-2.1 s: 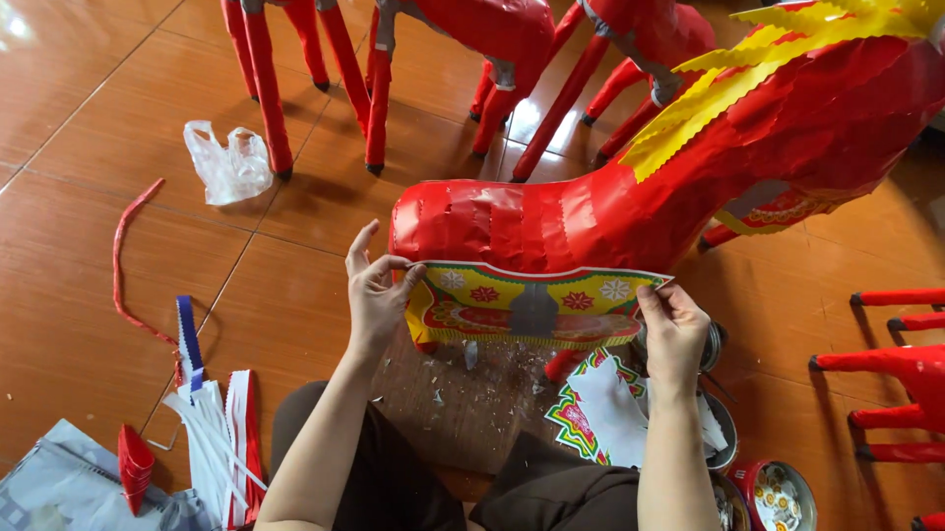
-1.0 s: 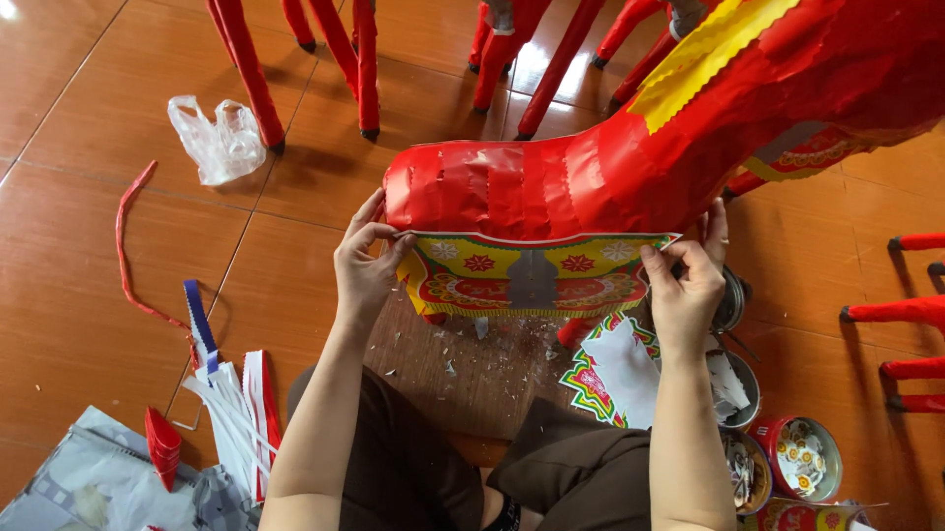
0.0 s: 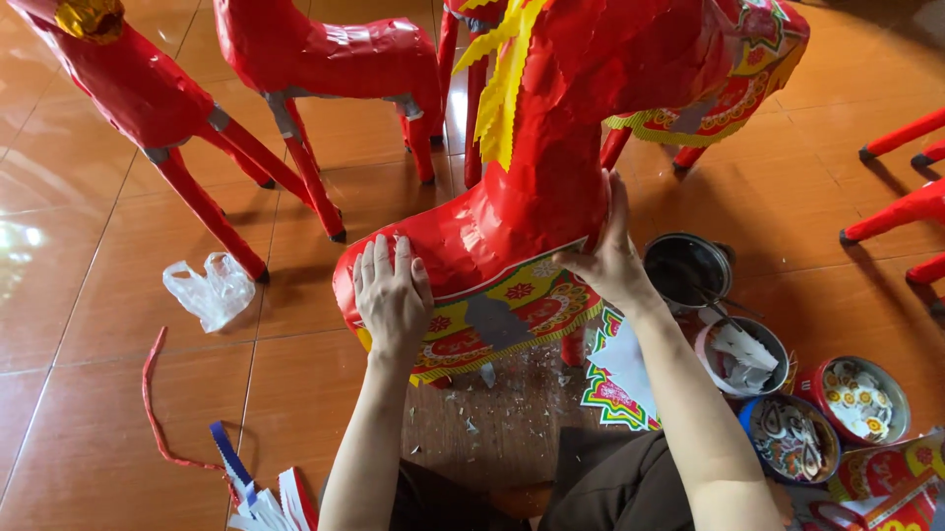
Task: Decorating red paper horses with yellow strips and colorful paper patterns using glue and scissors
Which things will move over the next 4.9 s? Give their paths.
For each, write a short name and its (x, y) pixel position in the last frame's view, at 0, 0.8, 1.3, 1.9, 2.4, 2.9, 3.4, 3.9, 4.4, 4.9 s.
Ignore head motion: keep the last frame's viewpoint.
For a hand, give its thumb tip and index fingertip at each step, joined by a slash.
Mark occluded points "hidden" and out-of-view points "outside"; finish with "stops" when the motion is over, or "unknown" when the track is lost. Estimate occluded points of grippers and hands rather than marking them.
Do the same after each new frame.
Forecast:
pink and green pointed paper ornament: hidden hidden hidden hidden hidden (650, 369) (538, 417) (516, 426) (511, 421) (509, 418)
thin glue brush: (719, 310) (719, 310) (719, 310) (719, 310) (719, 310) (719, 310) (719, 310) (687, 284) (671, 306) (656, 339)
left hand: (416, 263)/(404, 241) (419, 266)/(405, 242) (424, 264)/(394, 228) (372, 333)/(349, 264) (379, 387)/(394, 390) (503, 462)/(502, 454) (543, 486)/(535, 434) (500, 446)/(499, 441) (489, 442)/(488, 434) (487, 435)/(488, 417)
right hand: (539, 259)/(615, 171) (478, 326)/(466, 303) (622, 265)/(613, 248) (632, 462)/(625, 456) (638, 387)/(637, 386) (631, 383)/(635, 384) (525, 446)/(527, 451) (666, 300)/(668, 299) (683, 317)/(679, 302) (663, 329)/(654, 325)

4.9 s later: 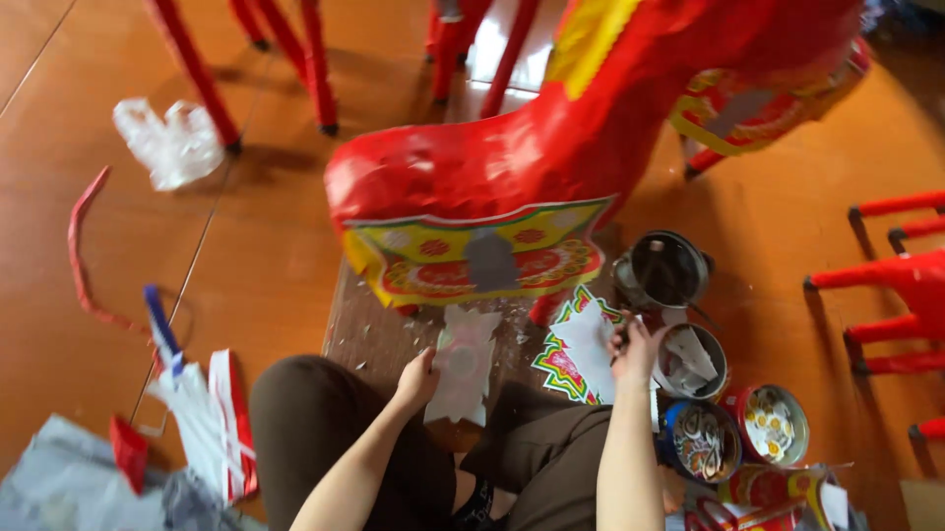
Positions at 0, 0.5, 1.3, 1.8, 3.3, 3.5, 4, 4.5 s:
pink and green pointed paper ornament: (464, 363) (453, 369) (453, 369) (453, 369) (478, 358) (469, 342) (449, 335) (456, 334)
thin glue brush: (623, 327) (505, 416) (384, 370) (392, 391) (487, 399) (487, 383) (473, 324) (463, 380)
left hand: (436, 372)/(441, 356) (378, 312)/(372, 297) (386, 329)/(393, 305) (363, 322)/(374, 316) (445, 367)/(437, 360) (444, 356)/(435, 355) (438, 349)/(435, 346) (456, 382)/(447, 354)
right hand: (633, 320)/(626, 314) (504, 434)/(499, 422) (380, 404)/(381, 399) (385, 427)/(389, 423) (490, 448)/(486, 436) (497, 433)/(493, 419) (486, 359)/(478, 337) (487, 425)/(479, 403)

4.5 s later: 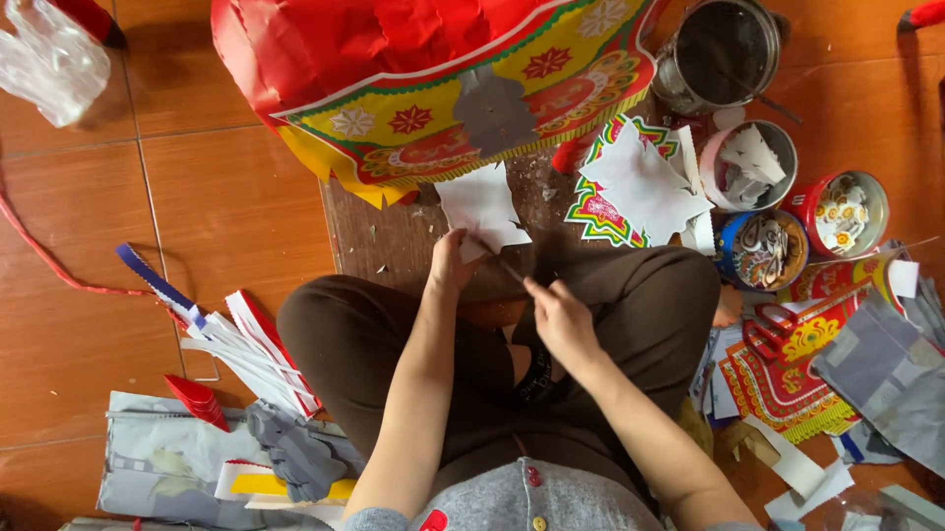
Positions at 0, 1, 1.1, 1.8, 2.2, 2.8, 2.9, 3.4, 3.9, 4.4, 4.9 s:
pink and green pointed paper ornament: (481, 211) (478, 216) (478, 215) (478, 209) (483, 206) (492, 203) (496, 206) (513, 293) (530, 375) (500, 378) (365, 56)
thin glue brush: (505, 265) (520, 234) (548, 212) (530, 180) (537, 243) (715, 132) (717, 91) (746, 96) stops
left hand: (493, 260)/(476, 232) (477, 231)/(459, 228) (471, 228)/(460, 231) (478, 228)/(464, 228) (469, 233)/(464, 237) (480, 242)/(476, 235) (481, 243)/(477, 233) (472, 277)/(485, 268) (469, 337)/(444, 288) (457, 327)/(457, 321) (271, 27)/outside
right hand: (541, 303)/(527, 283) (558, 245)/(546, 238) (564, 232)/(550, 226) (550, 202)/(542, 194) (565, 271)/(557, 262) (748, 161)/(742, 150) (735, 152)/(728, 136) (551, 331)/(549, 334) (548, 363)/(561, 370) (564, 358)/(567, 285) outside

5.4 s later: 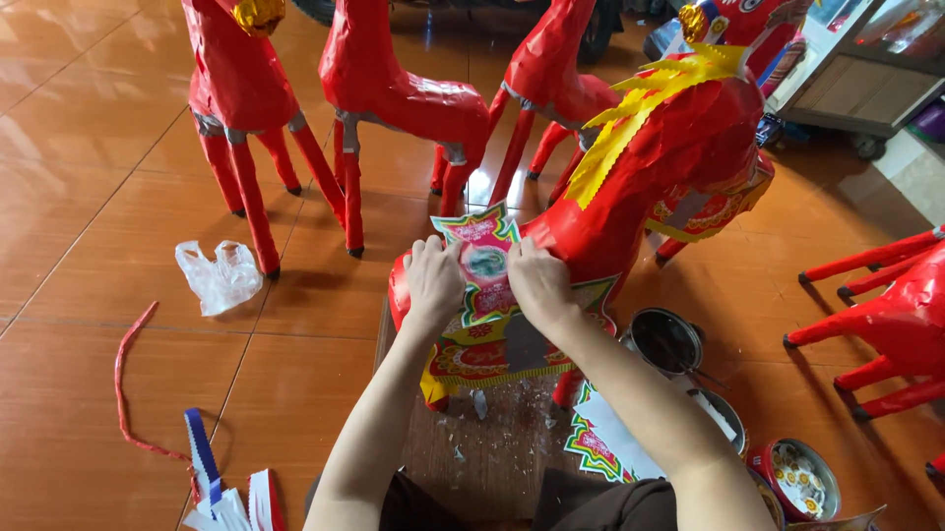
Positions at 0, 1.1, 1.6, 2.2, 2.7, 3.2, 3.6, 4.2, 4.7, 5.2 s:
white paper strips: hidden hidden hidden hidden hidden hidden hidden hidden outside (257, 466)
left hand: (454, 260)/(462, 247) (493, 317)/(460, 254) (492, 322)/(459, 251) (485, 339)/(460, 256) (474, 361)/(506, 312) (507, 374)/(506, 339) (482, 380)/(480, 346) outside outside/(191, 520) (236, 458)/(243, 447)
right hand: (519, 261)/(519, 249) (443, 237)/(440, 234) (450, 218)/(474, 244) (525, 322)/(517, 268) (563, 395)/(545, 359) outside/(624, 518) (632, 520)/(626, 505) (619, 507)/(616, 502) (621, 498)/(619, 493) (606, 460)/(598, 452)

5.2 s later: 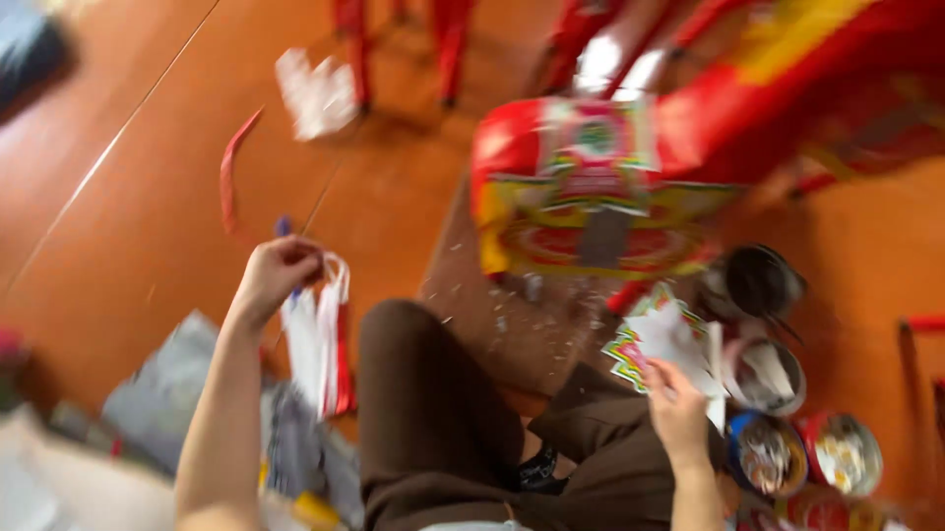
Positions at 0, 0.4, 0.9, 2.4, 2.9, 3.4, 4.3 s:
white paper strips: (334, 280) (536, 244) (811, 122) (803, 145) stops
left hand: (317, 267)/(324, 260) (629, 220)/(633, 215) outside (708, 202)/(691, 152) (497, 356)/(499, 344) (514, 364)/(506, 368) (510, 360)/(504, 357)
right hand: (653, 373)/(647, 364) (656, 411)/(654, 403) (880, 270)/(892, 247) outside unknown

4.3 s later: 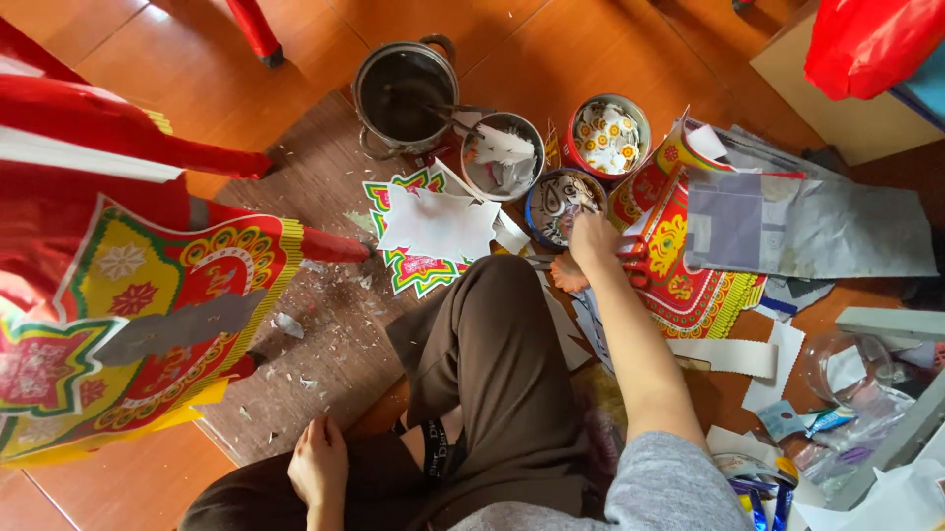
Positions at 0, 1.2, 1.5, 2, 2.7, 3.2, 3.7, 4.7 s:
red paper horse with yellow mane: (74, 207) (74, 207) (74, 207) (74, 207) (74, 207) (74, 207) (74, 207) outside
small paper horse eye cutout: (571, 214) (334, 484) (355, 432) (372, 105) (328, 224) (89, 280) outside outside
left hand: (328, 421)/(326, 420) (339, 501)/(339, 487) (351, 459)/(349, 459) (252, 444)/(257, 459) (290, 388)/(279, 367) outside unknown
right hand: (573, 234)/(580, 239) (342, 506)/(328, 484) (344, 432)/(335, 430) (368, 105)/(373, 103) (320, 257)/(323, 248) (140, 430)/(93, 441) unknown

